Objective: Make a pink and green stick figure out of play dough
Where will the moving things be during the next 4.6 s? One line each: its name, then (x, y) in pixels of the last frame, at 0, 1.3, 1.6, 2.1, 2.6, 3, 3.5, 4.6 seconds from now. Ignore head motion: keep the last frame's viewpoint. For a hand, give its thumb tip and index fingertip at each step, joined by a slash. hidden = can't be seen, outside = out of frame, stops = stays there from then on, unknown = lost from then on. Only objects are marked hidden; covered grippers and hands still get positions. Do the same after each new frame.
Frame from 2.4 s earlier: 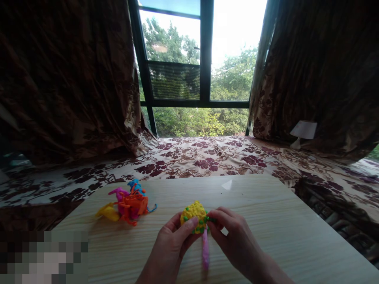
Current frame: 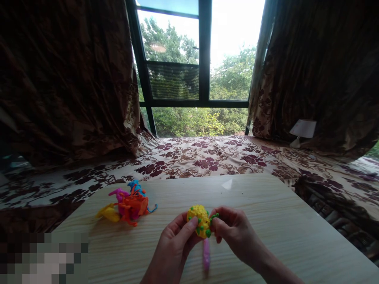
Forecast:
left hand: (198, 219)/(202, 213) (196, 243)/(209, 226) (196, 242)/(211, 229) (202, 224)/(204, 218) (204, 229)/(210, 223) (206, 233)/(211, 230) (204, 228)/(207, 224) (206, 234)/(213, 235)
right hand: (212, 219)/(208, 223) (202, 233)/(206, 246) (203, 236)/(206, 250) (206, 224)/(204, 228) (212, 226)/(207, 226) (212, 228)/(207, 228) (211, 221)/(208, 220) (213, 228)/(207, 228)

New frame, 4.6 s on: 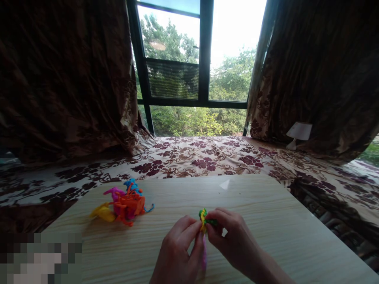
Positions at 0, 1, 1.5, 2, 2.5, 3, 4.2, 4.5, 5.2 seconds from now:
yellow play dough lump with green spots: (203, 221) (195, 227) (199, 235) (197, 231) (197, 233) (199, 235) (196, 230) stops
left hand: (204, 234)/(211, 235) (201, 226)/(207, 221) (205, 226)/(212, 224) (199, 222)/(204, 216) (204, 228)/(207, 218) (201, 224)/(205, 220) (197, 226)/(201, 225) (198, 225)/(200, 223) (200, 230)/(203, 227)
right hand: (211, 228)/(205, 229) (211, 226)/(206, 223) (210, 225)/(205, 227) (211, 224)/(206, 225) (211, 227)/(204, 230) (210, 222)/(206, 227) (212, 220)/(209, 226) (213, 221)/(209, 225) (211, 229)/(207, 233)

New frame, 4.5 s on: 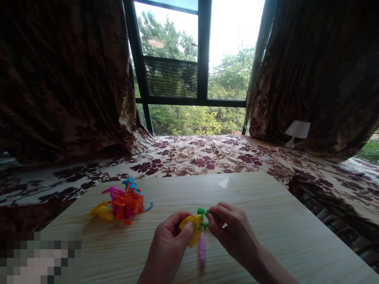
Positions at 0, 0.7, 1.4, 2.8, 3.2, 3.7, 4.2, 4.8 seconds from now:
yellow play dough lump with green spots: (191, 229) (192, 230) (191, 225) (192, 224) (197, 231) (154, 220) stops
small wad of green play dough bits: (208, 214) (211, 222) (211, 220) (207, 222) (214, 220) (208, 214) (208, 215) (205, 214)
left hand: (196, 222)/(198, 220) (198, 228)/(200, 224) (190, 215)/(188, 212) (197, 220)/(195, 216) (201, 224)/(200, 219) (153, 204)/(152, 199) (206, 210)/(207, 209) (203, 208)/(208, 211)
right hand: (210, 218)/(207, 222) (209, 226)/(205, 230) (211, 219)/(206, 223) (208, 228)/(202, 228) (210, 224)/(208, 231) (206, 220)/(204, 228) (211, 221)/(203, 220) (210, 217)/(200, 213)

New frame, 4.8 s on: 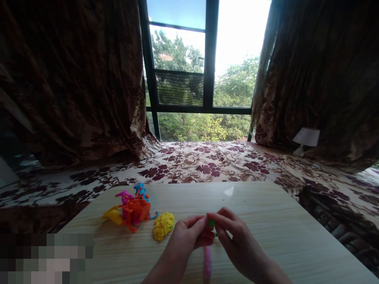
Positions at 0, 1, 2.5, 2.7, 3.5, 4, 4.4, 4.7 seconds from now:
small wad of green play dough bits: (211, 223) (211, 225) (211, 220) (212, 223) (211, 219) (212, 225) (211, 215) (211, 218)
left hand: (210, 217)/(215, 220) (211, 219)/(219, 224) (210, 218)/(214, 215) (212, 220)/(213, 222) (209, 218)/(209, 215) (211, 220)/(212, 225) (215, 220)/(215, 211) (211, 219)/(211, 216)
right hand: (217, 226)/(207, 221) (216, 225)/(210, 225) (217, 224)/(214, 216) (217, 226)/(213, 229) (217, 224)/(213, 224) (215, 229)/(215, 235) (216, 219)/(215, 223) (214, 224)/(211, 220)

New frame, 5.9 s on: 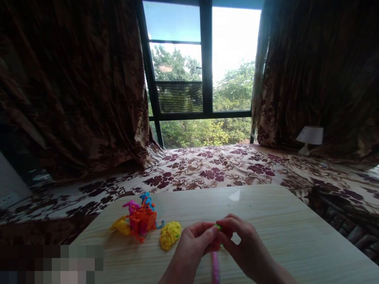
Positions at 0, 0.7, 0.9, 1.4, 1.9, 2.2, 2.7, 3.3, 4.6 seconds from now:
left hand: (217, 227)/(220, 229) (215, 223)/(219, 225) (217, 225)/(221, 228) (221, 230)/(221, 241) (218, 226)/(220, 227) (219, 227)/(222, 224) (215, 223)/(221, 230) (221, 227)/(228, 232) (221, 230)/(223, 226)
right hand: (220, 235)/(217, 235) (222, 232)/(217, 229) (222, 234)/(216, 233) (226, 238)/(223, 241) (222, 234)/(219, 234) (223, 235)/(217, 231) (221, 234)/(217, 233) (223, 234)/(223, 238) (222, 228)/(220, 226)

